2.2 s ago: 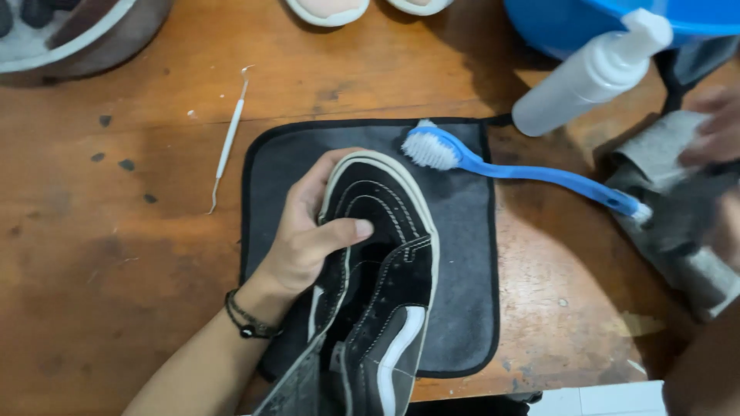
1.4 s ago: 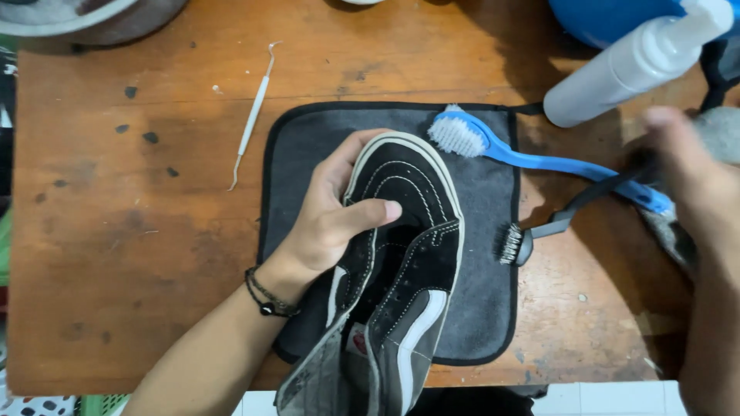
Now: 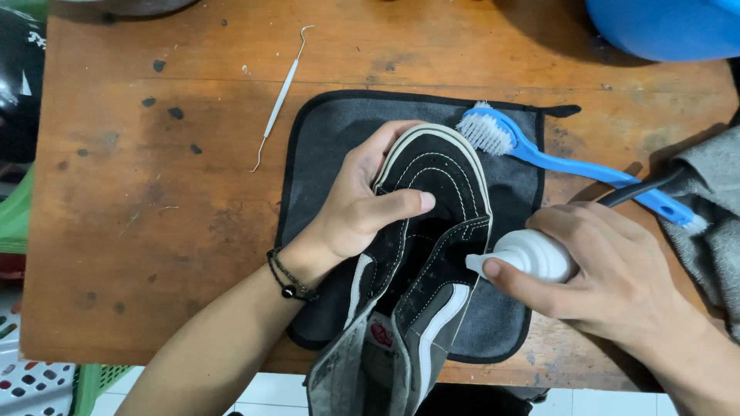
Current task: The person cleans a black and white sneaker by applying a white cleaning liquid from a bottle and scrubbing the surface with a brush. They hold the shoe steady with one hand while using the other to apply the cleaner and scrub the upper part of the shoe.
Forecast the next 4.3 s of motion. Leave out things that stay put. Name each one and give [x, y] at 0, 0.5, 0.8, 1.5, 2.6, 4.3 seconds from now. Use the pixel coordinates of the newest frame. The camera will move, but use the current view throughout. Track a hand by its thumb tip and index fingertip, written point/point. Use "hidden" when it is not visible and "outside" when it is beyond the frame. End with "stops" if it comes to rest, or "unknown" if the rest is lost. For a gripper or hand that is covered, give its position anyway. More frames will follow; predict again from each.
white foam pump bottle: [532, 258] [526, 264] [577, 258] [680, 88] stops
black long-handled brush: [624, 194] [624, 194] [624, 194] [624, 194] outside outside
right hand: [504, 255]/[499, 264] [510, 252]/[493, 270] [531, 274]/[565, 264] [645, 113]/outside outside outside/[735, 150]

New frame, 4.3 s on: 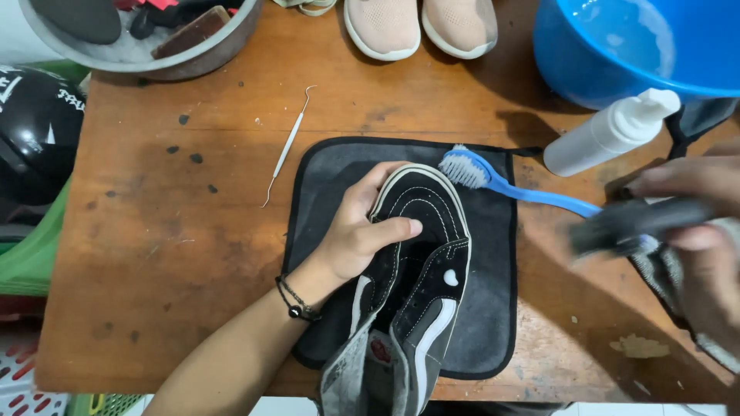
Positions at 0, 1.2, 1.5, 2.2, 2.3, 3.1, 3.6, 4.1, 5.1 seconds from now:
black and white high-top sneaker: [405, 291] [415, 282] [414, 283] [417, 285] stops
black long-handled brush: [659, 216] [567, 250] [568, 242] [555, 252] [575, 229] [579, 259] [574, 244] [574, 250] [556, 263]
left hand: [418, 224]/[416, 175] [429, 227]/[425, 178] [427, 226]/[424, 177] [430, 227]/[425, 176] stops
right hand: [679, 226]/[644, 180] [500, 283]/[498, 270] [501, 269]/[501, 263] [493, 288]/[482, 269] [520, 252]/[509, 237] [505, 292]/[497, 274] [509, 272]/[505, 262] [510, 283]/[501, 268] [481, 281]/[486, 264]

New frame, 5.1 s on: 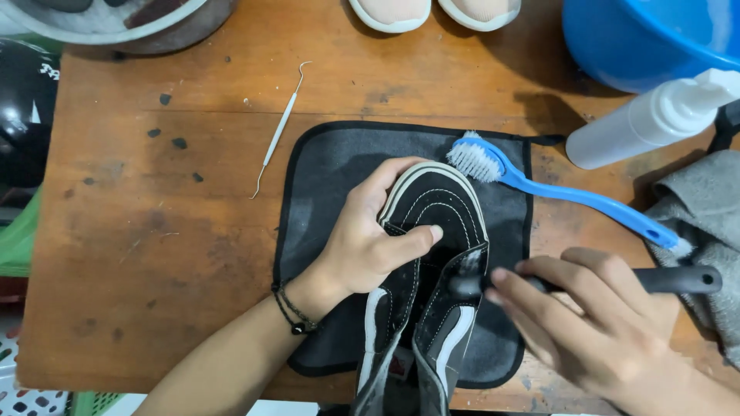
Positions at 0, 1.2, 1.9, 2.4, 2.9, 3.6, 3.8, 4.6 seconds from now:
black and white high-top sneaker: [423, 291] [429, 297] [431, 299] [427, 309] stops
black long-handled brush: [584, 282] [580, 266] [576, 270] [581, 275] [573, 276] [584, 278] [590, 272] [578, 266]
left hand: [440, 228]/[431, 168] [461, 276]/[438, 170] [456, 285]/[446, 175] [454, 294]/[454, 183] [454, 292]/[451, 180] stops
right hand: [491, 291]/[498, 273] [510, 304]/[507, 302] [518, 322]/[494, 310] [512, 320]/[498, 314] [513, 320]/[497, 316] [525, 332]/[503, 324] [533, 318]/[513, 314] [515, 300]/[503, 304]

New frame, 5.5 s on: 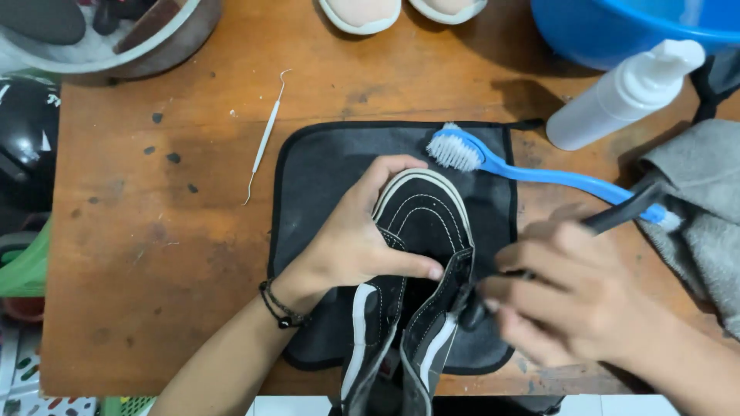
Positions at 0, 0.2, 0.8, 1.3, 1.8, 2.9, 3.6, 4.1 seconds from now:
black long-handled brush: [557, 245] [572, 230] [558, 227] [554, 223] [578, 226] [541, 232] [550, 229] [545, 250]
left hand: [436, 275]/[422, 171] [439, 273]/[422, 169] [440, 273]/[423, 169] [432, 259]/[420, 168] [436, 258]/[418, 166] [441, 263]/[418, 166] stops
right hand: [499, 291]/[490, 293] [511, 281]/[516, 289] [500, 272]/[505, 280] [489, 275]/[490, 243] [501, 264]/[502, 254] [486, 281]/[483, 263] [501, 273]/[488, 254] [498, 296]/[490, 283]

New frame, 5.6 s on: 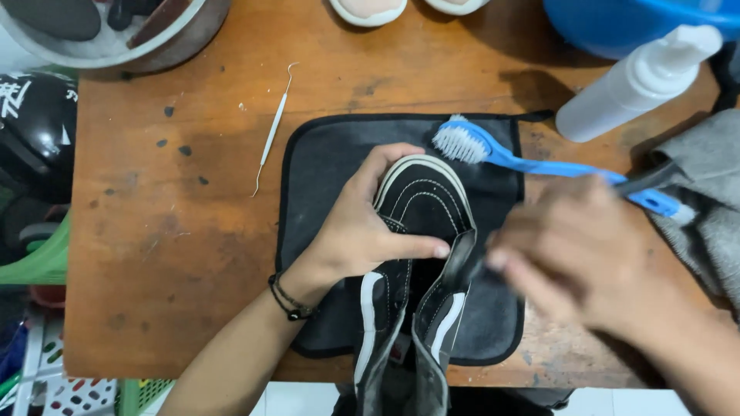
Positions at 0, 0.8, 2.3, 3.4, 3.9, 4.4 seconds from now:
black long-handled brush: [567, 215] [591, 200] [599, 180] [550, 229] [572, 219] [557, 217]
left hand: [445, 250]/[420, 159] [446, 253]/[420, 160] [439, 269]/[422, 155] stops
right hand: [495, 252]/[503, 257] [514, 235]/[519, 227] [537, 205]/[546, 204] [490, 302]/[474, 277] [507, 273]/[500, 269] [501, 268]/[494, 251]

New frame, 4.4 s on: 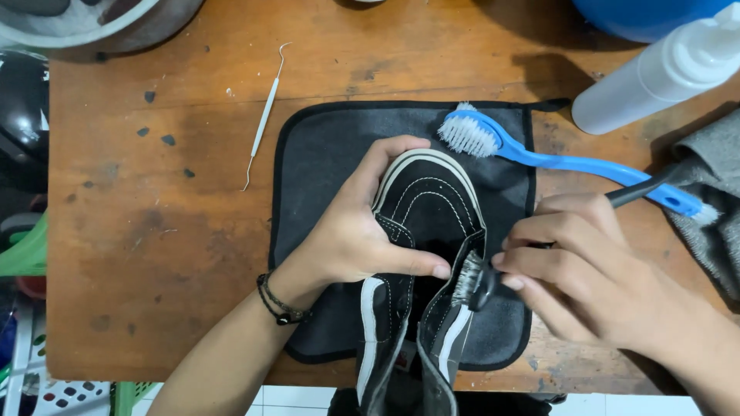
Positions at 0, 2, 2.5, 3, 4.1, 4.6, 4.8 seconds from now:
black and white high-top sneaker: [421, 280] [400, 278] [394, 274] [401, 271] [406, 274] stops
white foam pump bottle: [659, 74] [659, 74] [650, 79] [557, 265] [631, 130] [662, 74] [660, 74]
black long-handled brush: [572, 222] [566, 178] stops
left hand: [445, 273]/[426, 149] [419, 247]/[397, 136] [412, 243]/[389, 127] [420, 238]/[394, 126] [425, 241]/[403, 131] stops
right hand: [511, 279]/[504, 259] [553, 183]/[563, 173] [621, 99]/[676, 77] [531, 294]/[549, 266] unknown

